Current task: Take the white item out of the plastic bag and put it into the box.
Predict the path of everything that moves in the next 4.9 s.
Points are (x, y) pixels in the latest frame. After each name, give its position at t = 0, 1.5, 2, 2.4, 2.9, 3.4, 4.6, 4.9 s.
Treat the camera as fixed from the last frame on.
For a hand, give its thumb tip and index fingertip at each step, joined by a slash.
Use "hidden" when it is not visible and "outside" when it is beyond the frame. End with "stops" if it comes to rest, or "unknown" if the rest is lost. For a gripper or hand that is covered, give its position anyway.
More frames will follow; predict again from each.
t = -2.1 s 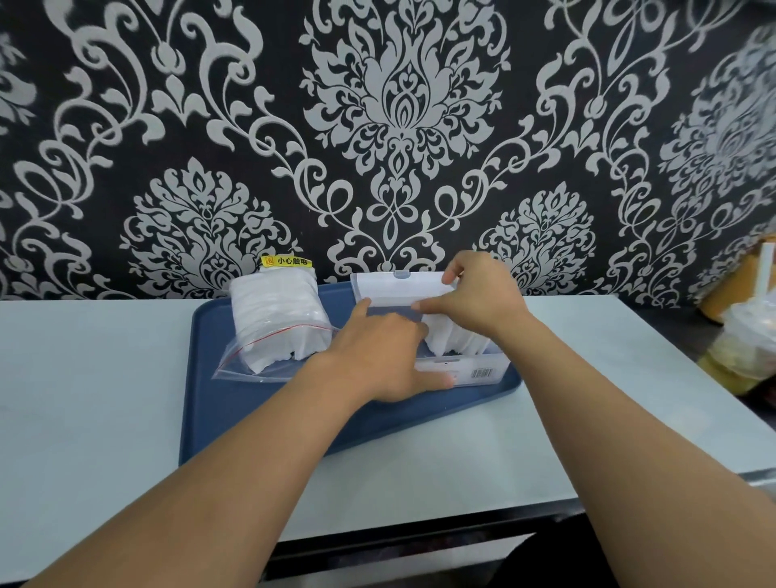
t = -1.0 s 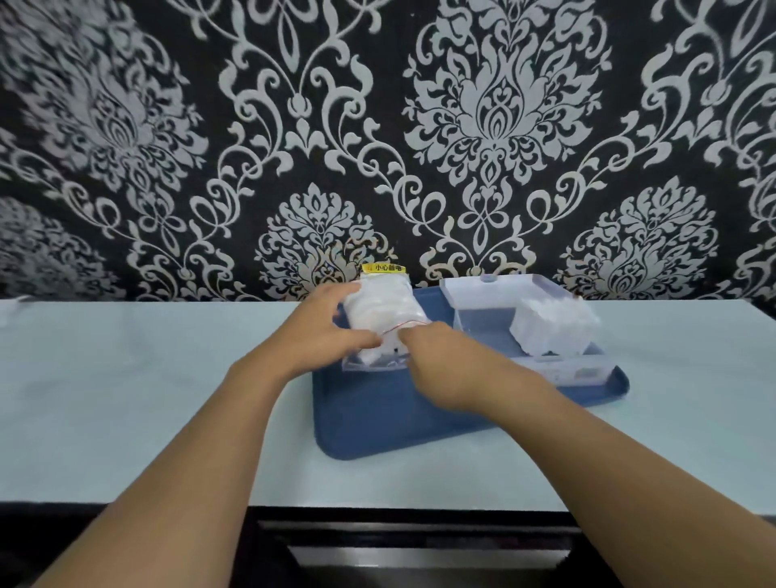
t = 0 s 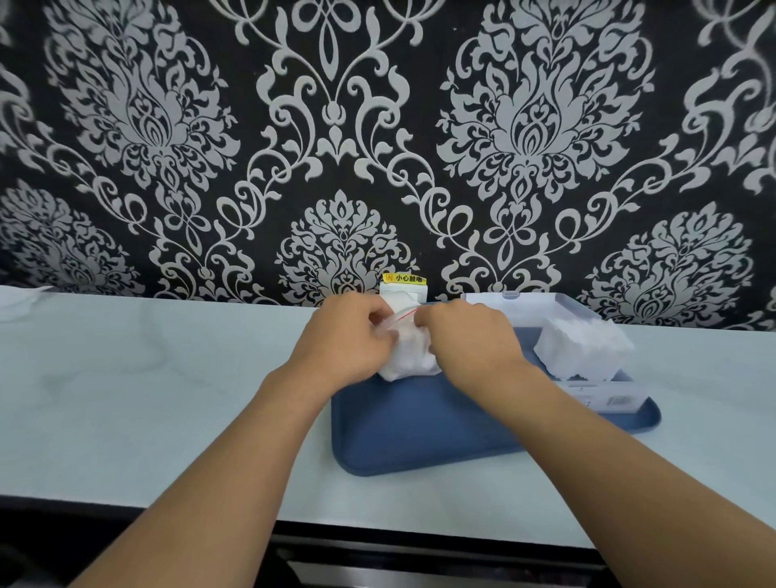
clear zip bag of white pads: (406, 339) (418, 338) (424, 328) stops
small stack of white cotton pads: hidden (468, 331) (508, 314) (506, 323) (509, 332) (517, 330) (551, 319) (536, 349)
left hand: (395, 332)/(397, 317) (428, 334)/(423, 263) (506, 310)/(513, 301) (516, 342)/(511, 315) (510, 366)/(520, 326) (509, 357)/(531, 322) (544, 346)/(528, 328) (542, 380)/(506, 392)
right hand: (453, 335)/(426, 318) (477, 341)/(483, 340) (520, 325)/(514, 301) (528, 316)/(537, 316) (525, 327)/(515, 327) (519, 315)/(517, 328) (562, 309)/(583, 324) (536, 335)/(559, 328)

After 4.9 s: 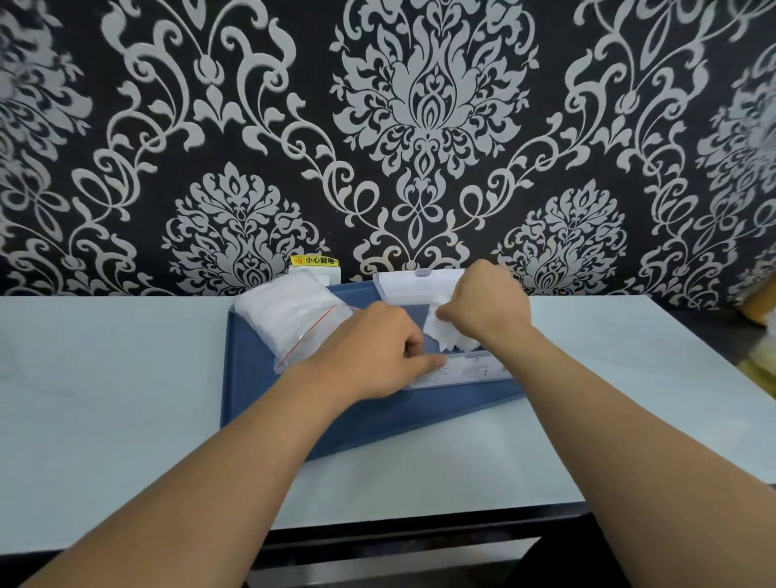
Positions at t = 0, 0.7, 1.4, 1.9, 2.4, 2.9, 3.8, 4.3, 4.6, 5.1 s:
clear zip bag of white pads: (295, 318) (295, 318) (295, 318) (295, 318) (287, 323) (284, 324) (293, 328) (291, 327) (298, 327) (279, 331)
left hand: (442, 354)/(409, 370) (444, 357)/(400, 374) (443, 359)/(404, 378) (444, 343)/(424, 349) (261, 287)/(260, 301) (262, 289)/(266, 296) stops
right hand: (442, 311)/(462, 302) (434, 318)/(462, 297) (455, 311)/(432, 316) (444, 326)/(423, 313) (335, 343)/(311, 333) (322, 352)/(305, 311) (326, 322)/(322, 321) (319, 330)/(315, 324) (333, 342)/(339, 338) (313, 347)/(297, 357)

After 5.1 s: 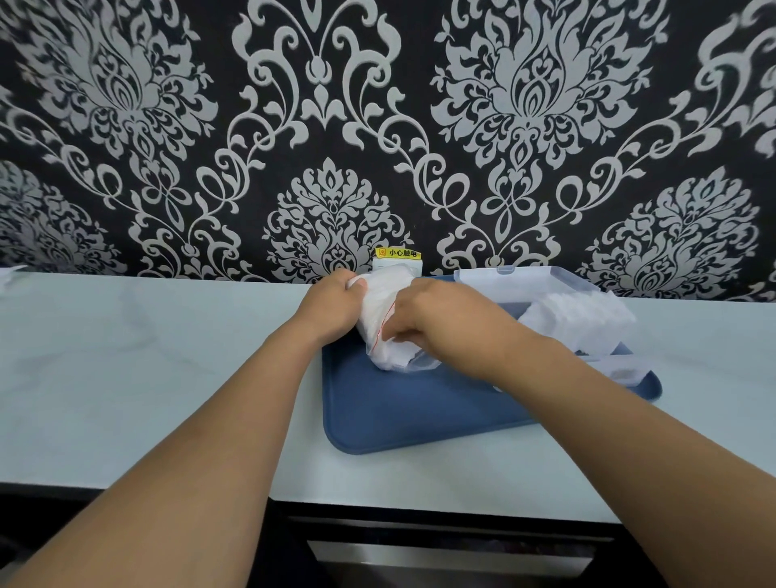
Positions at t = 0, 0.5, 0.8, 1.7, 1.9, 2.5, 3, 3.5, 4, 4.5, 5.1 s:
clear zip bag of white pads: (384, 319) (380, 317) (381, 317) (389, 311) (426, 303) stops
small stack of white cotton pads: hidden hidden hidden (427, 303) (482, 273) (487, 273) (516, 281) (523, 279) (545, 281) (526, 322) (530, 310)
left hand: (358, 277)/(360, 283) (358, 277)/(362, 286) (357, 277)/(362, 288) (354, 275)/(357, 286) (362, 213)/(354, 214) (470, 248)/(484, 241) (482, 267)/(503, 274) (519, 295)/(515, 253) (507, 279)/(494, 245) (510, 329)/(499, 341) (512, 334)/(522, 336)
right hand: (408, 337)/(391, 345) (402, 334)/(386, 335) (390, 336)/(379, 313) (412, 322)/(415, 302) (470, 279)/(466, 260) (488, 239)/(485, 220) (581, 209)/(523, 278) (553, 221)/(526, 276) (532, 274)/(554, 273) (525, 311)/(532, 280) (527, 329)/(539, 354)

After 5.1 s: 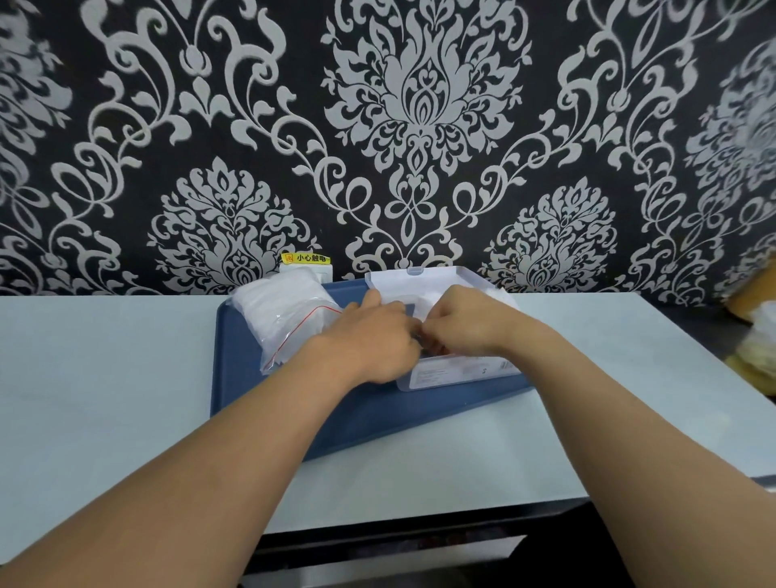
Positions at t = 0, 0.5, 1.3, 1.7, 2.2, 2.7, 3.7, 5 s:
clear zip bag of white pads: (286, 315) (286, 315) (294, 317) (278, 333) (282, 330) (292, 336) (293, 328) (260, 308)
small stack of white cotton pads: hidden hidden hidden hidden hidden hidden (331, 311) (404, 271)
left hand: (412, 335)/(424, 336) (336, 255)/(358, 246) (323, 335)/(304, 290) (287, 344)/(290, 304) (283, 341)/(288, 317) (295, 341)/(292, 306) (297, 330)/(279, 288) (404, 275)/(409, 256)
right hand: (425, 330)/(437, 353) (381, 290)/(366, 311) (337, 320)/(312, 298) (307, 327)/(299, 311) (319, 321)/(286, 282) (319, 329)/(310, 309) (325, 332)/(330, 315) (403, 295)/(425, 241)

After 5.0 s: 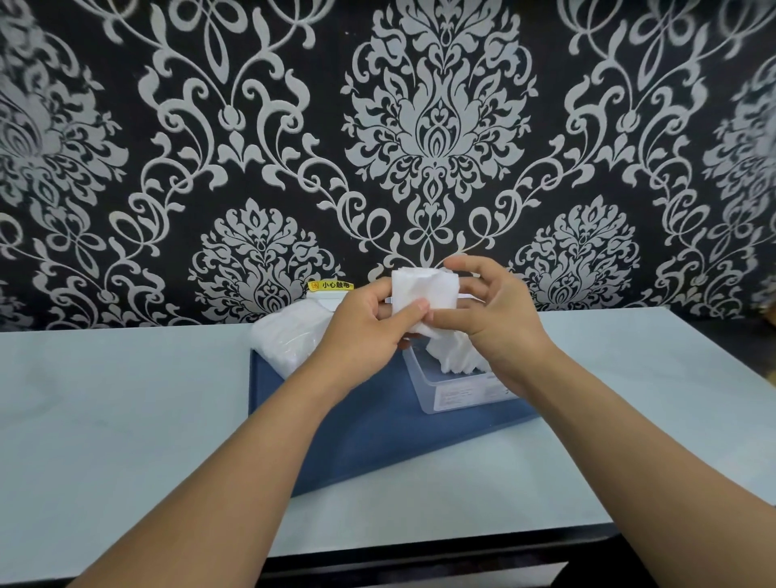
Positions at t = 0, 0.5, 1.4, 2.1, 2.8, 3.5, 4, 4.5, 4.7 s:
small stack of white cotton pads: (424, 297) (419, 289) (413, 294) (416, 297) (408, 306) (417, 305) (412, 303) (414, 303) (422, 301)
left hand: (424, 302)/(428, 283) (418, 303)/(426, 278) (391, 284)/(411, 283) (398, 280)/(415, 286) (381, 275)/(404, 282) (418, 268)/(426, 284) (422, 318)/(426, 287) (425, 321)/(428, 285) (428, 314)/(429, 281)
right hand: (424, 320)/(443, 269) (422, 310)/(445, 267) (423, 307)/(431, 292) (424, 303)/(435, 291) (416, 312)/(423, 300) (425, 300)/(428, 291) (435, 290)/(428, 290) (445, 284)/(435, 297) (455, 283)/(447, 297)

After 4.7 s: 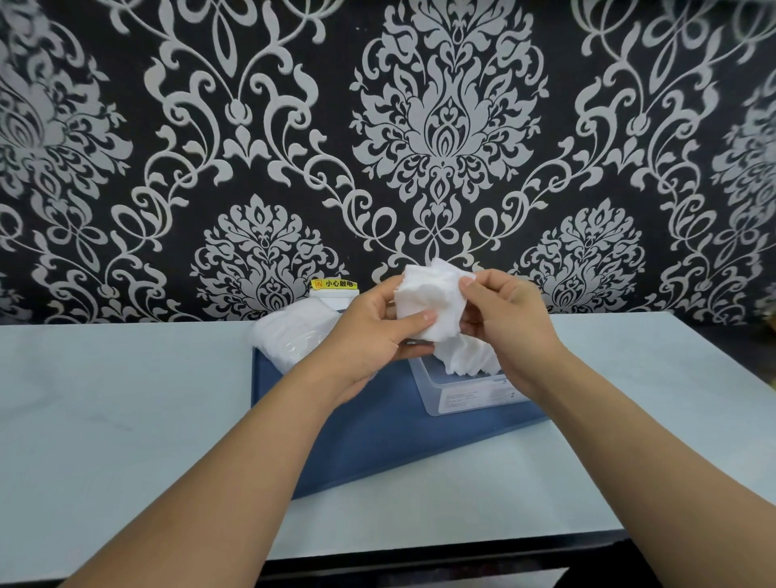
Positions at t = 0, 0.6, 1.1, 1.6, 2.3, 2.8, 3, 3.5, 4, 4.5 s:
small stack of white cotton pads: (429, 302) (428, 308) (439, 317) (431, 307) (441, 322) (443, 348) (445, 357) hidden hidden hidden
left hand: (436, 315)/(437, 282) (439, 318)/(447, 307) (435, 289)/(448, 301) (435, 327)/(442, 303) (427, 321)/(416, 312) (431, 358)/(430, 370) (431, 360)/(425, 376) (435, 351)/(432, 367) (433, 362)/(427, 379) (362, 269)/(370, 279)
right hand: (462, 284)/(454, 298) (443, 288)/(439, 303) (455, 293)/(453, 300) (424, 299)/(417, 286) (436, 312)/(470, 319) (454, 328)/(456, 314) (435, 330)/(450, 317) (419, 321)/(458, 316) (444, 345)/(451, 362) (418, 311)/(401, 323)

